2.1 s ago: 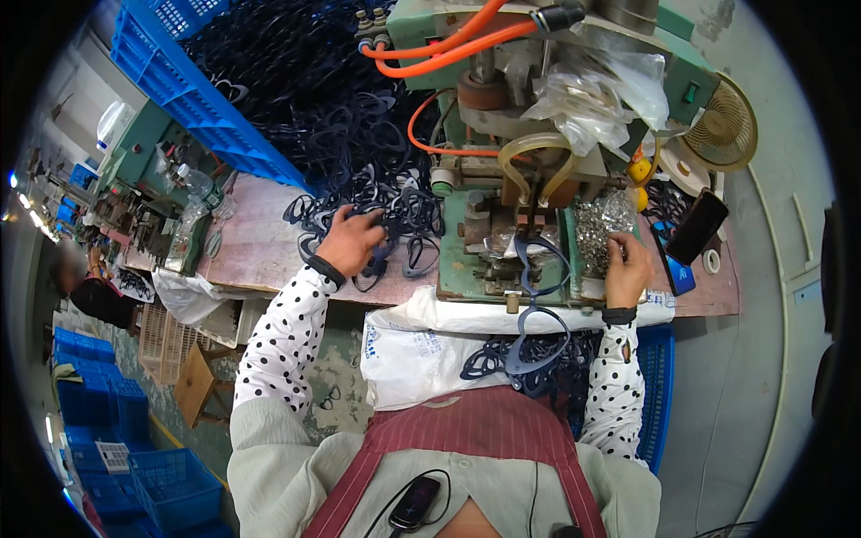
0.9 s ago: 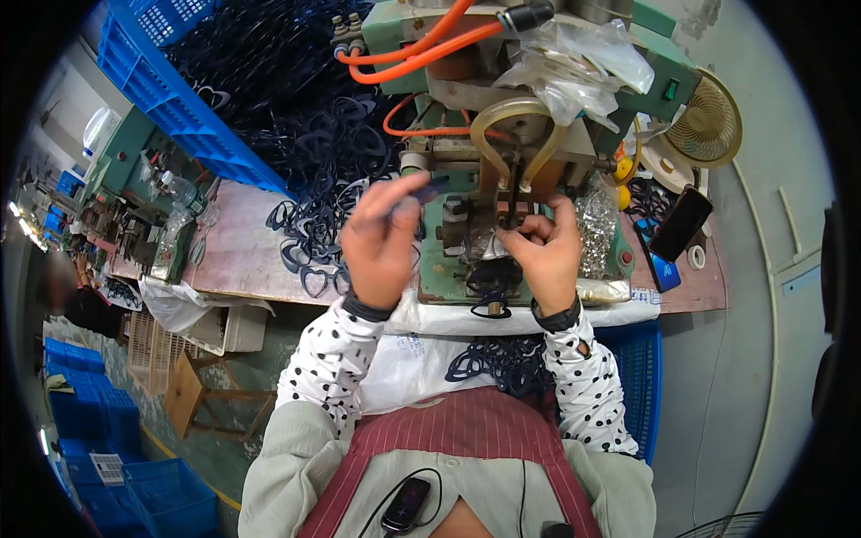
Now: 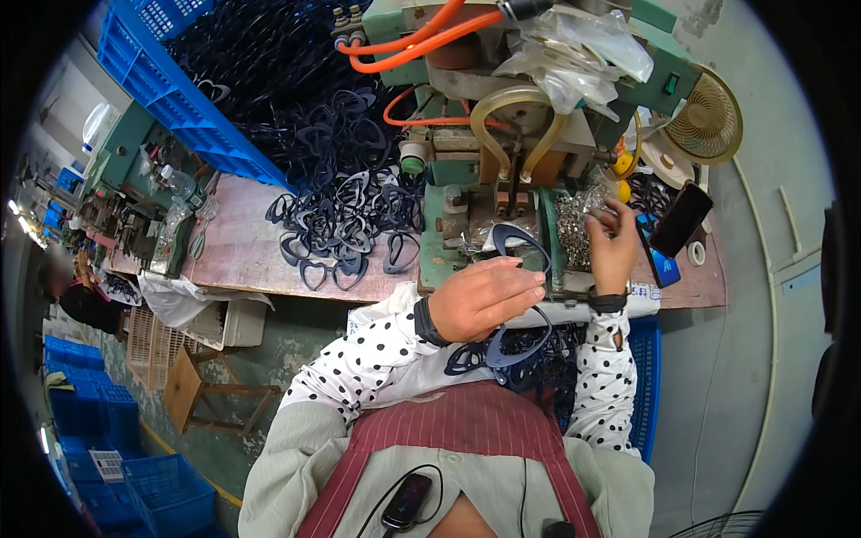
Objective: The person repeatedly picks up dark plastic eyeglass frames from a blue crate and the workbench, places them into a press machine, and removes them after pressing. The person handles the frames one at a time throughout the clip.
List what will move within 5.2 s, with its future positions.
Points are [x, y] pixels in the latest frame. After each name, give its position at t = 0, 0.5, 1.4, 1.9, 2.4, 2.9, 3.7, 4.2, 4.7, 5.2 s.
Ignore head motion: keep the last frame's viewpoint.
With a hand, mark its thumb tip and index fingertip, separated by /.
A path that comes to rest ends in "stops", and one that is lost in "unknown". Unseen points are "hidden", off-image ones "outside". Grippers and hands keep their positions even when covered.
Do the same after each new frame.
dark blue heart-shaped eyeglass frame: hidden hidden [374, 212] [436, 221] [395, 163] [393, 157] [516, 296] stops
left hand: [510, 306]/[538, 292] [510, 304]/[538, 292] [376, 208]/[382, 187] [434, 213]/[435, 189] [424, 173]/[422, 152] [422, 173]/[421, 151] [514, 308]/[539, 290] [516, 311]/[535, 293] [370, 223]/[355, 205] [381, 214]/[369, 208]
right hand: [585, 220]/[601, 203] [588, 246]/[595, 242] [595, 236]/[597, 233] [589, 224]/[590, 219] [544, 231]/[548, 222] [502, 226]/[532, 205] [610, 229]/[617, 223] [592, 239]/[595, 238] [593, 242]/[592, 237] [607, 234]/[606, 227]

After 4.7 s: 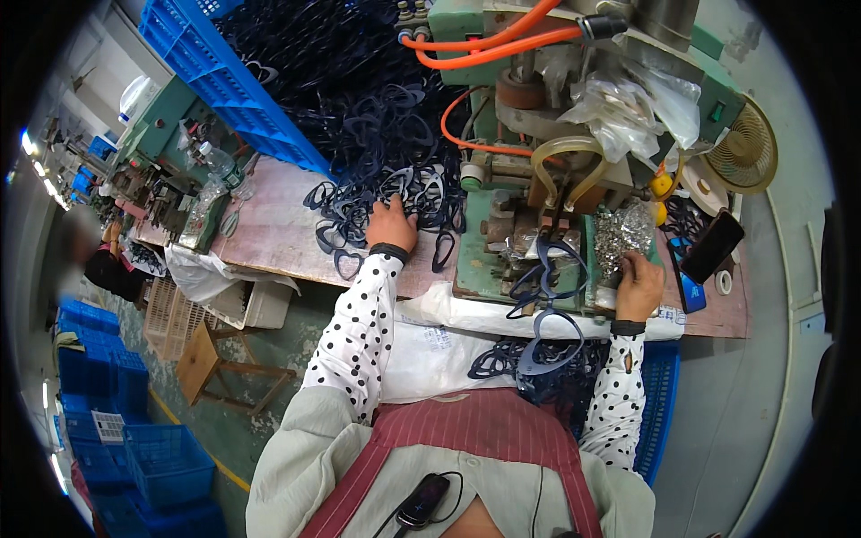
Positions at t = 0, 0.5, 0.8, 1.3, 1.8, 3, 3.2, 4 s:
dark blue heart-shaped eyeglass frame: hidden [410, 216] [459, 238] [522, 303] [552, 307] [552, 307] [552, 307] hidden
dark blue heart-shaped eyeglass frame: hidden hidden hidden hidden hidden hidden [381, 210] [547, 310]
left hand: [409, 219]/[396, 199] [424, 211]/[413, 203] [456, 234]/[453, 217] [526, 303]/[548, 287] [551, 323]/[574, 304] [370, 213]/[370, 225] [391, 206]/[388, 205] [547, 327]/[565, 305]
right hand: [628, 262]/[627, 257] [642, 255]/[642, 249] [584, 249]/[587, 233] [553, 234]/[582, 208] [629, 268]/[639, 258] [620, 250]/[621, 240] [595, 245]/[596, 232] [575, 234]/[599, 207]

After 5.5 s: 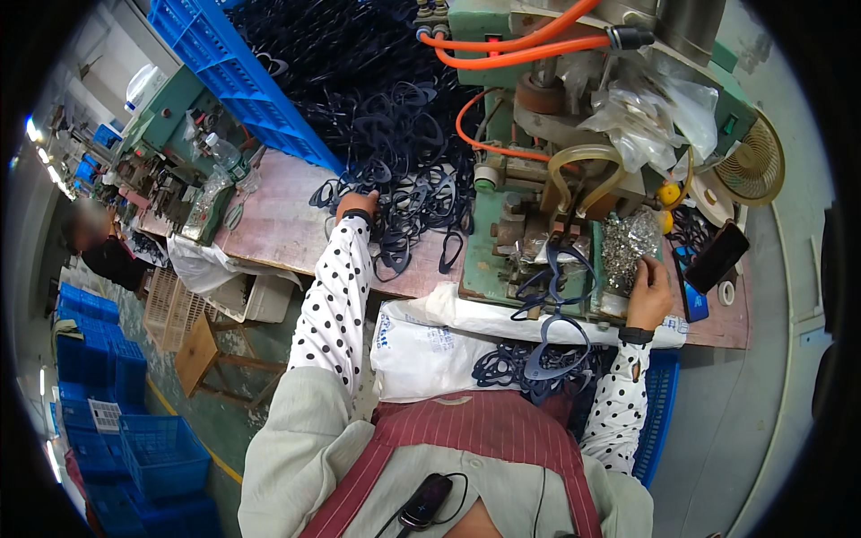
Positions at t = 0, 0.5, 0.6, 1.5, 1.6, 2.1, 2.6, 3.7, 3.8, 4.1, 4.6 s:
dark blue heart-shaped eyeglass frame: [533, 292] [533, 292] [533, 292] hidden hidden hidden hidden [528, 338] [528, 338] [528, 341] [507, 324]
dark blue heart-shaped eyeglass frame: hidden [370, 202] [372, 204] [500, 318] [544, 328] [557, 311] [557, 313] [553, 312] [553, 312] [554, 311] [551, 356]
left hand: [378, 190]/[367, 206] [381, 200]/[371, 206] [380, 201]/[370, 209] [506, 322]/[532, 314] [531, 346]/[561, 336] [547, 324]/[572, 312] [543, 332]/[562, 308] [542, 327]/[539, 357] [542, 328]/[537, 357] [538, 327]/[541, 346] [534, 359]/[538, 342]
right hand: [641, 262]/[644, 256] [588, 254]/[588, 238] [578, 257]/[580, 240] [563, 238]/[589, 213] [582, 234]/[603, 212] [646, 253]/[656, 244] [625, 267]/[630, 268] [592, 251]/[593, 238] [586, 253]/[587, 237] [562, 251]/[581, 225] [605, 233]/[624, 206]

